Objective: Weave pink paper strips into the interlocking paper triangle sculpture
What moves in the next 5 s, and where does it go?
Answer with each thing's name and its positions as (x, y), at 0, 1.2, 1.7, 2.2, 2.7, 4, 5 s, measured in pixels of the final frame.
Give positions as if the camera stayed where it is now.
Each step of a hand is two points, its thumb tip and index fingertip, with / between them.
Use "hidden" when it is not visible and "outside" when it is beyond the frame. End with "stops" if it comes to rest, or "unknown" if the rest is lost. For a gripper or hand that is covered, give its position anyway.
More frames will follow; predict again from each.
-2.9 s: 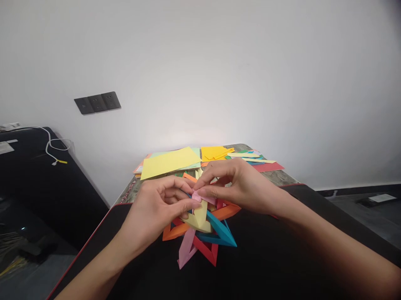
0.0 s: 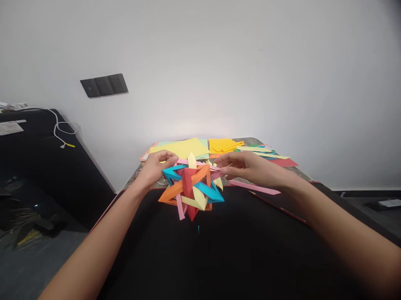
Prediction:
multicolored interlocking paper triangle sculpture: (192, 187) (182, 173) (196, 177) (195, 182) (186, 181) (187, 179) (184, 189)
folded pink paper strip: (256, 188) (256, 188) (256, 188) hidden hidden (253, 187) (233, 179)
left hand: (183, 157)/(178, 162) (159, 176)/(161, 168) (171, 171)/(172, 183) (168, 172)/(174, 172) unknown
right hand: (219, 170)/(212, 167) (208, 166)/(207, 169) (214, 159)/(221, 174) (215, 171)/(224, 181) (212, 171)/(212, 180) (254, 192)/(258, 188) unknown

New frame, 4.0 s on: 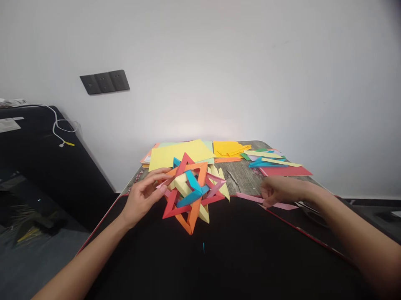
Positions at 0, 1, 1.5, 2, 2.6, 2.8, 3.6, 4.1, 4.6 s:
multicolored interlocking paper triangle sculpture: (193, 192) (190, 206) (190, 206) (189, 207) stops
folded pink paper strip: (266, 201) (248, 196) (234, 192) (236, 205) (227, 203) (220, 202) (216, 199) (223, 205) (225, 207)
left hand: (167, 186)/(171, 179) (166, 190)/(176, 184) (174, 198)/(178, 188) (176, 199)/(178, 187) (171, 198)/(179, 187) (172, 199)/(178, 188) (172, 198)/(178, 188) (169, 198)/(177, 193) (170, 198)/(176, 191)

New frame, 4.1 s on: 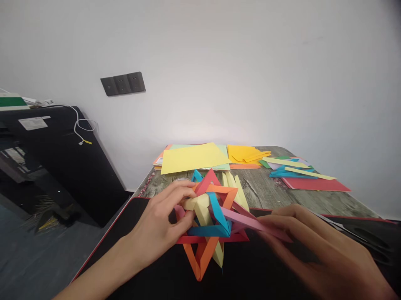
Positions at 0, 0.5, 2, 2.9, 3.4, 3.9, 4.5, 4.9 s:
folded pink paper strip: (252, 223) (254, 225) (253, 227) (244, 221) (239, 215) (233, 210) (258, 220) (243, 214)
left hand: (188, 209)/(198, 204) (189, 208)/(197, 202) (190, 202)/(194, 201) (191, 210)/(199, 190) (190, 212)/(199, 190) (188, 211)/(199, 192) (191, 210)/(203, 197) (195, 220)/(200, 203)
right hand: (265, 235)/(258, 225) (266, 239)/(265, 236) (261, 236)/(272, 244) (270, 243)/(252, 218) (267, 226)/(250, 216) (262, 221)/(246, 214) (283, 240)/(267, 225) (278, 219)/(261, 209)

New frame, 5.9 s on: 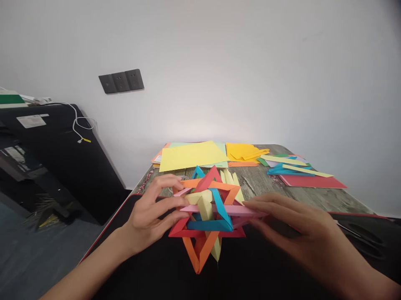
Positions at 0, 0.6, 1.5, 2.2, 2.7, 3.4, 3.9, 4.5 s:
multicolored interlocking paper triangle sculpture: (206, 217) (208, 216) (228, 228) (229, 224) (231, 225) (232, 221) stops
folded pink paper strip: (227, 210) (226, 209) (222, 217) (224, 208) (231, 211) (233, 208) (234, 208) (241, 212)
left hand: (185, 209)/(193, 206) (186, 211)/(192, 212) (213, 218)/(217, 223) (222, 208)/(232, 205) (228, 211)/(235, 207) (230, 206)/(239, 207) (232, 206)/(241, 206) (235, 210)/(243, 209)
right hand: (255, 219)/(243, 208) (252, 216)/(245, 205) (251, 224)/(237, 223) (242, 224)/(226, 218) (244, 223)/(234, 213) (243, 217)/(235, 205) (243, 213)/(237, 207) (245, 216)/(239, 212)

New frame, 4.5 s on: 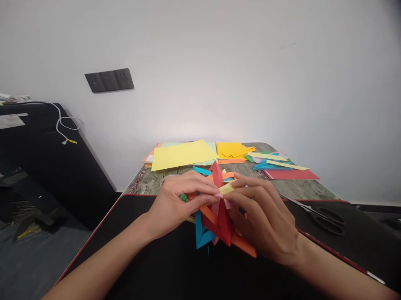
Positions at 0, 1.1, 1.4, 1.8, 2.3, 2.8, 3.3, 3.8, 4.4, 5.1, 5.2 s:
left hand: (219, 199)/(226, 198) (221, 200)/(230, 199) (221, 199)/(229, 201) (220, 200)/(228, 201) (221, 202)/(227, 203) (219, 202)/(227, 203) (220, 203)/(228, 203) (220, 204)/(228, 203) (225, 204)/(227, 205) stops
right hand: (229, 205)/(223, 201) (230, 202)/(226, 201) (231, 201)/(227, 202) (231, 195)/(226, 197) (227, 201)/(229, 207) (228, 202)/(237, 215) (231, 206)/(239, 221) (230, 203)/(233, 214) (232, 204)/(223, 203) (237, 207)/(223, 200) (238, 212)/(225, 205)

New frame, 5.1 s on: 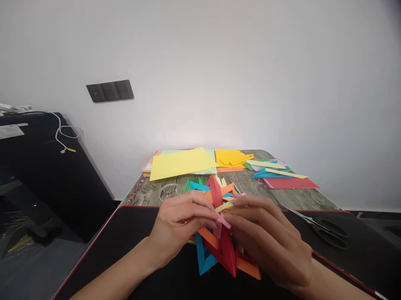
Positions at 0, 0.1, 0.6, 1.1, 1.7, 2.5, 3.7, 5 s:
multicolored interlocking paper triangle sculpture: (221, 229) (219, 229) (223, 228) (222, 228) (223, 226) (222, 224) (220, 217) (233, 206)
folded pink paper strip: (226, 223) (225, 224) (230, 235) (226, 226) (226, 224) (223, 218) (214, 201) (235, 203)
left hand: (217, 219)/(227, 225) (215, 218)/(227, 226) (222, 231)/(231, 237) (221, 226)/(231, 225) (223, 228)/(232, 228) (219, 226)/(228, 225) (211, 206)/(215, 198) (208, 184)/(213, 185)
right hand: (238, 226)/(223, 218) (238, 232)/(225, 223) (243, 240)/(227, 234) (239, 230)/(224, 222) (241, 237)/(226, 229) (236, 238)/(225, 237) (215, 196)/(218, 201) (225, 177)/(219, 179)

